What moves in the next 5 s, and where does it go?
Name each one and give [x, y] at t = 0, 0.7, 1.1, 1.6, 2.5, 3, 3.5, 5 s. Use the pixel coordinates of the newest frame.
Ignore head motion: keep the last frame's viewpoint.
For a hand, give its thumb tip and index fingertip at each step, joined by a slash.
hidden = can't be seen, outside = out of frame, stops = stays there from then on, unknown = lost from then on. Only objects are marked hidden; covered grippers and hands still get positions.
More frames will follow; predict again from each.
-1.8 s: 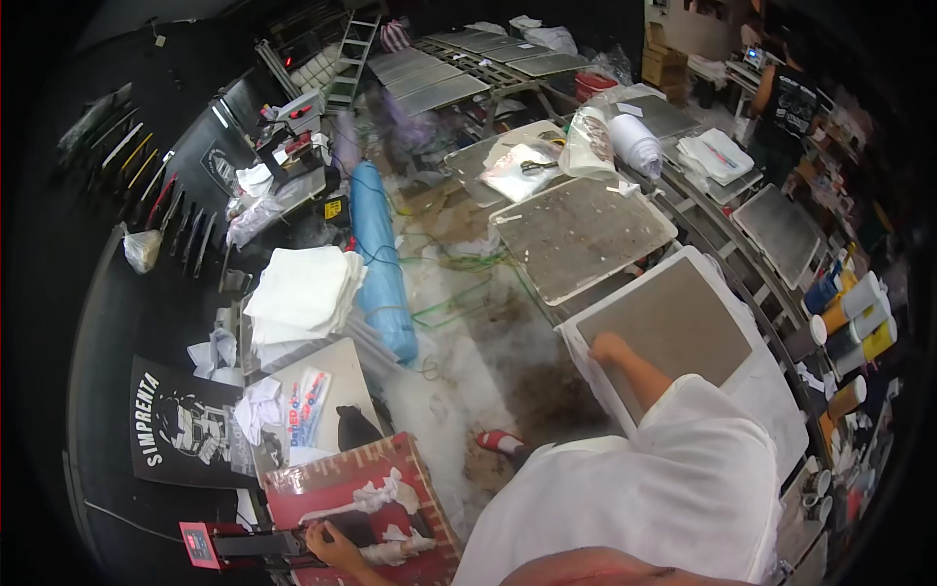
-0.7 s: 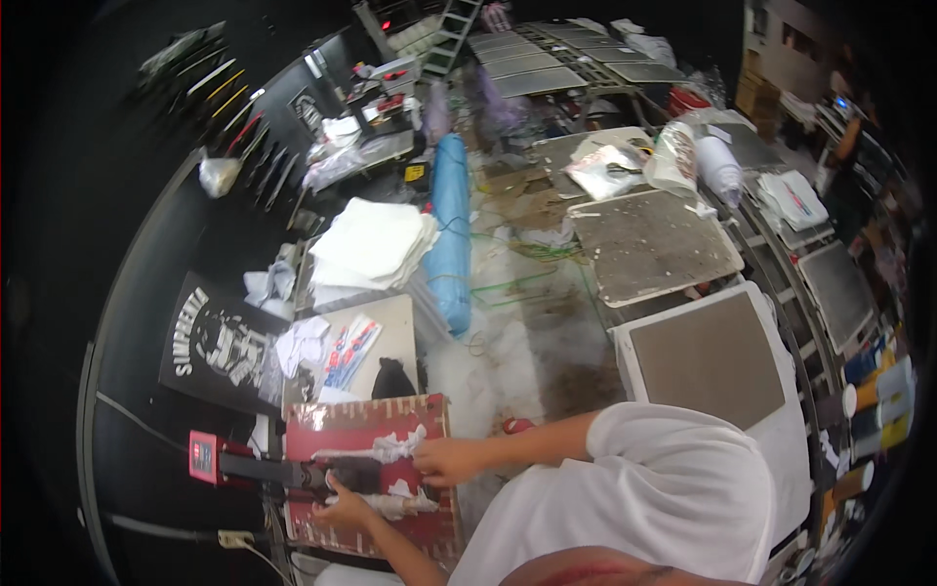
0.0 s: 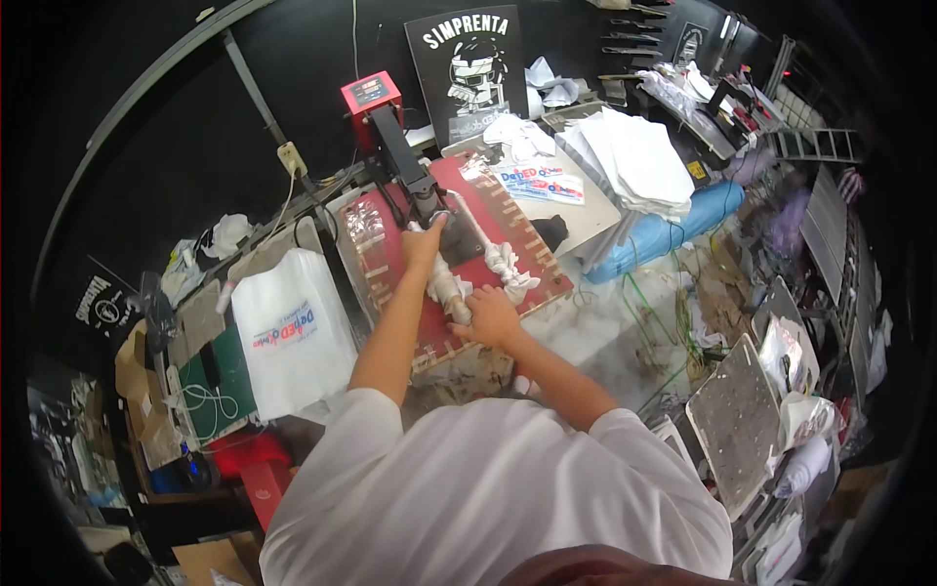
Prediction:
red heat press lid with wrapped handle: [447, 256] [467, 250] [424, 190] stops
black cloth: [549, 231] [549, 231] [549, 231] [533, 244] [540, 305] [488, 254] hidden [414, 285]
left hand: [441, 216]/[413, 232] [388, 242]/[407, 249] [387, 418]/[387, 430] [500, 418]/[490, 422] [530, 323]/[529, 319] [456, 351]/[442, 330] [463, 346]/[449, 327] [449, 323]/[429, 309]
right hand: [454, 328]/[472, 309] [525, 256]/[525, 249] [575, 238]/[577, 232] [536, 257]/[532, 237] [527, 349]/[519, 306] [450, 267]/[445, 250] [474, 265]/[467, 253] [422, 288]/[409, 272]

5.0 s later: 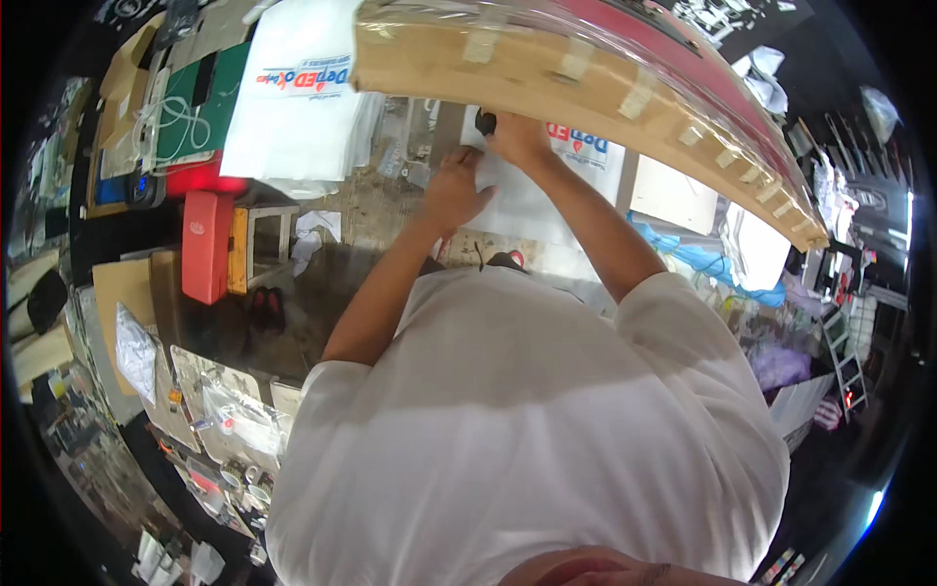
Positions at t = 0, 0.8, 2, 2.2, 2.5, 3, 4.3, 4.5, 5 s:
black cloth: [486, 122] hidden [497, 99] [501, 114] [561, 106] [652, 277] [658, 179] stops
white tote bag with printed logo: [542, 179] [542, 179] [542, 179] [542, 179] [542, 179] [542, 179] [294, 94] [271, 93] [286, 89]
left hand: [491, 190]/[482, 158] [486, 177]/[462, 135] [485, 158]/[477, 127] [478, 157]/[476, 127] [489, 164]/[475, 131] [461, 198]/[434, 175] [269, 170]/[275, 175] [247, 170]/[255, 180] [263, 173]/[259, 184]
right hand: [491, 128]/[490, 100] [604, 143]/[607, 128] [496, 112]/[497, 85] [497, 133]/[493, 101] [554, 118]/[564, 90] [656, 262]/[660, 263] [415, 152]/[419, 144] [364, 134]/[375, 125] [361, 134]/[380, 126]

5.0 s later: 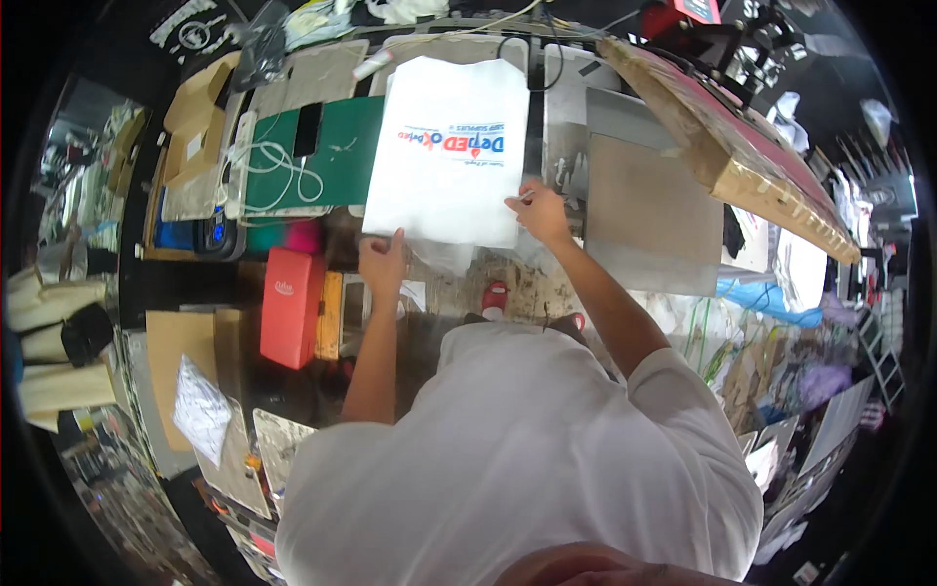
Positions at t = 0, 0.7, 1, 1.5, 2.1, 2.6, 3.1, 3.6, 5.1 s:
white tote bag with printed logo: [448, 151] [488, 145] [488, 145] [488, 145] hidden hidden hidden hidden hidden
blank white tote bag: [801, 274] [801, 274] [801, 274] [801, 274] [801, 274] [817, 261] [840, 260] [882, 330] [733, 466]
left hand: [405, 233]/[393, 245] [492, 295]/[489, 286] [633, 356]/[639, 347] [744, 352]/[741, 348] [772, 267]/[787, 253] [786, 255]/[786, 250] [821, 250]/[819, 243] [877, 319]/[877, 315] [725, 427]/[718, 424]
right hand: [510, 202]/[523, 196] [620, 316]/[620, 313] [641, 347]/[642, 344] [705, 421]/[703, 421] [647, 442]/[638, 448] [645, 441]/[631, 449] [645, 454]/[633, 462] [712, 447]/[704, 456] [683, 496]/[673, 495]

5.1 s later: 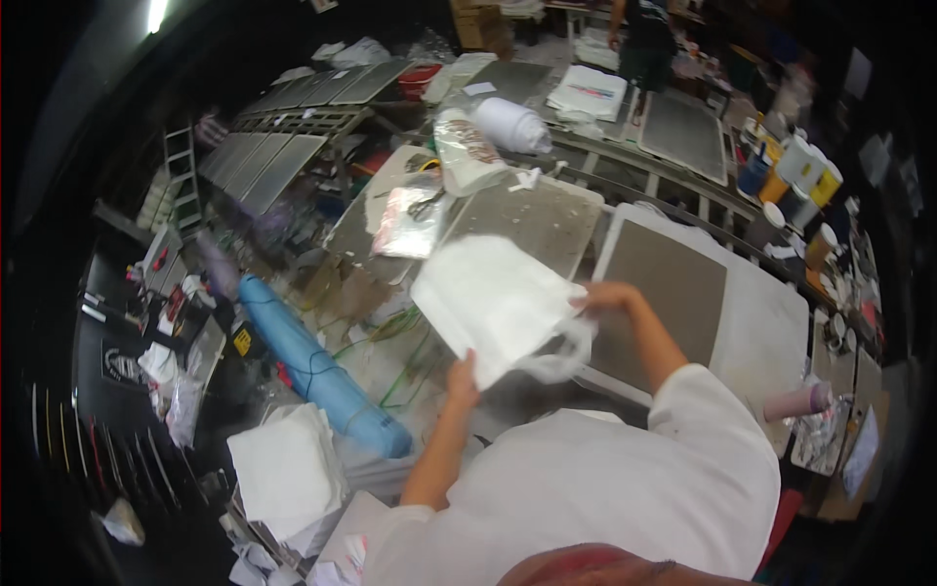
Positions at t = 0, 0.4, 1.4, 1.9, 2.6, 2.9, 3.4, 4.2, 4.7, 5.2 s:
left hand: [477, 347]/[483, 350] [508, 375]/[500, 372] [512, 382]/[493, 379] [501, 378]/[492, 380] [482, 330]/[483, 324] [474, 329]/[479, 321] [493, 368]/[498, 366] [511, 385]/[509, 384] [506, 386]/[504, 385] [502, 384]/[491, 391]
right hand: [580, 307]/[578, 299] [568, 333]/[575, 321] [546, 344]/[546, 328] [580, 386]/[585, 375] [583, 326]/[581, 328] [542, 341]/[551, 323] [584, 367]/[578, 359] [564, 359]/[567, 344] [559, 330]/[568, 360] [559, 362]/[576, 353]

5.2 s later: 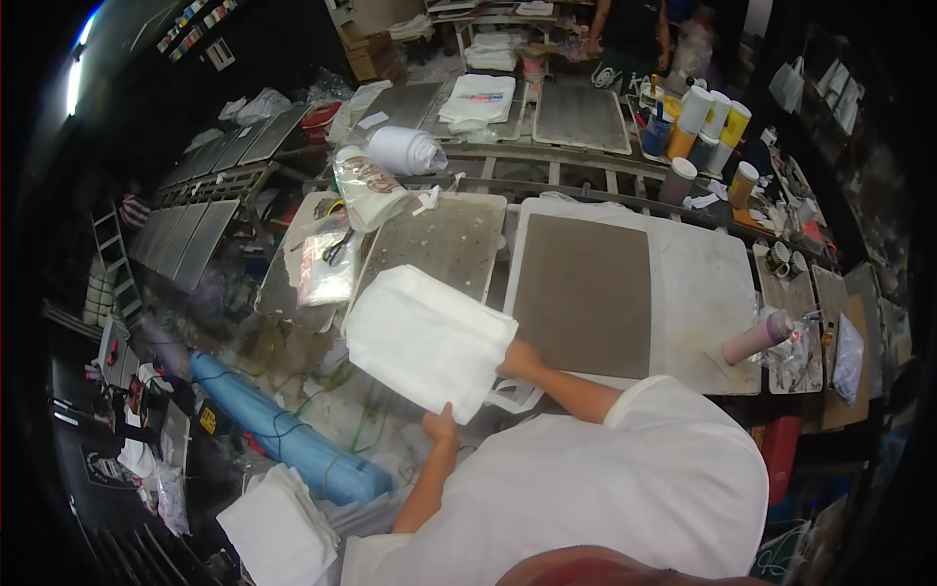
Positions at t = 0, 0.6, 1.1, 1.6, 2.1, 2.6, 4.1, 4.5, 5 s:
blank white tote bag: [429, 340] [418, 324] [419, 331] [431, 342] [428, 337] [422, 333] [370, 391] [389, 376] [395, 382]
left hand: [450, 403]/[442, 412] [397, 346]/[395, 338] [426, 390]/[427, 383] [451, 398]/[452, 393] [447, 393]/[439, 386] [441, 367]/[433, 359] [375, 433]/[361, 435] [353, 405]/[326, 376] [358, 413]/[348, 407]
right hand: [498, 367]/[513, 353] [484, 304]/[477, 308] [494, 362]/[486, 345] [534, 359]/[528, 355] [479, 361]/[479, 345] [462, 363]/[463, 327] [475, 383]/[480, 381] [463, 363]/[455, 319] [426, 374]/[419, 362]

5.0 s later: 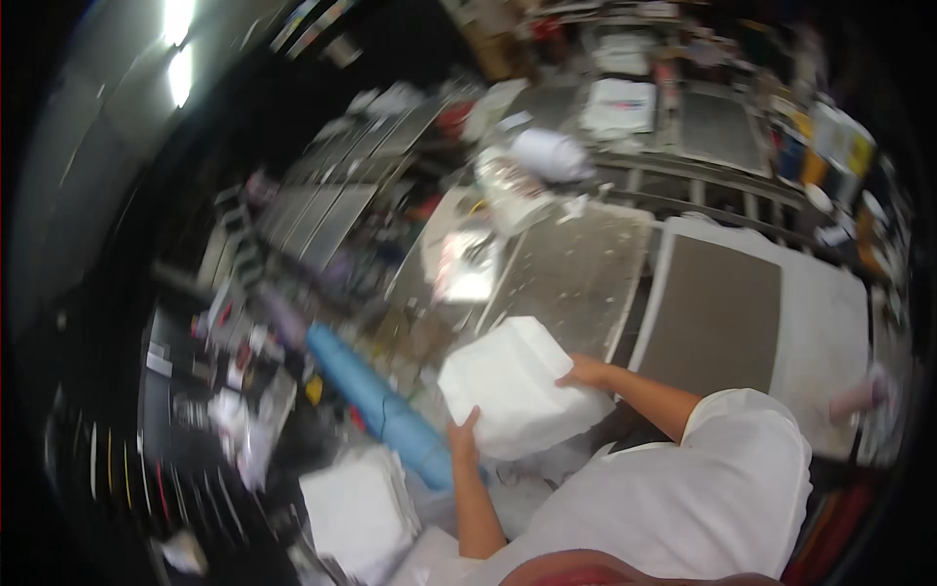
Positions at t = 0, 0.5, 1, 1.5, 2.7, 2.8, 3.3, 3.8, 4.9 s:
blank white tote bag: [520, 388] [494, 508] outside outside stops
left hand: [476, 413]/[467, 405] [522, 540]/[507, 540] outside outside outside outside outside outside outside
right hand: [553, 386]/[548, 371] [488, 458]/[472, 457] outside outside [581, 568]/[550, 583] [588, 562]/[552, 583] [581, 566]/[555, 580] [565, 581]/[557, 577] [565, 585]/[563, 577]

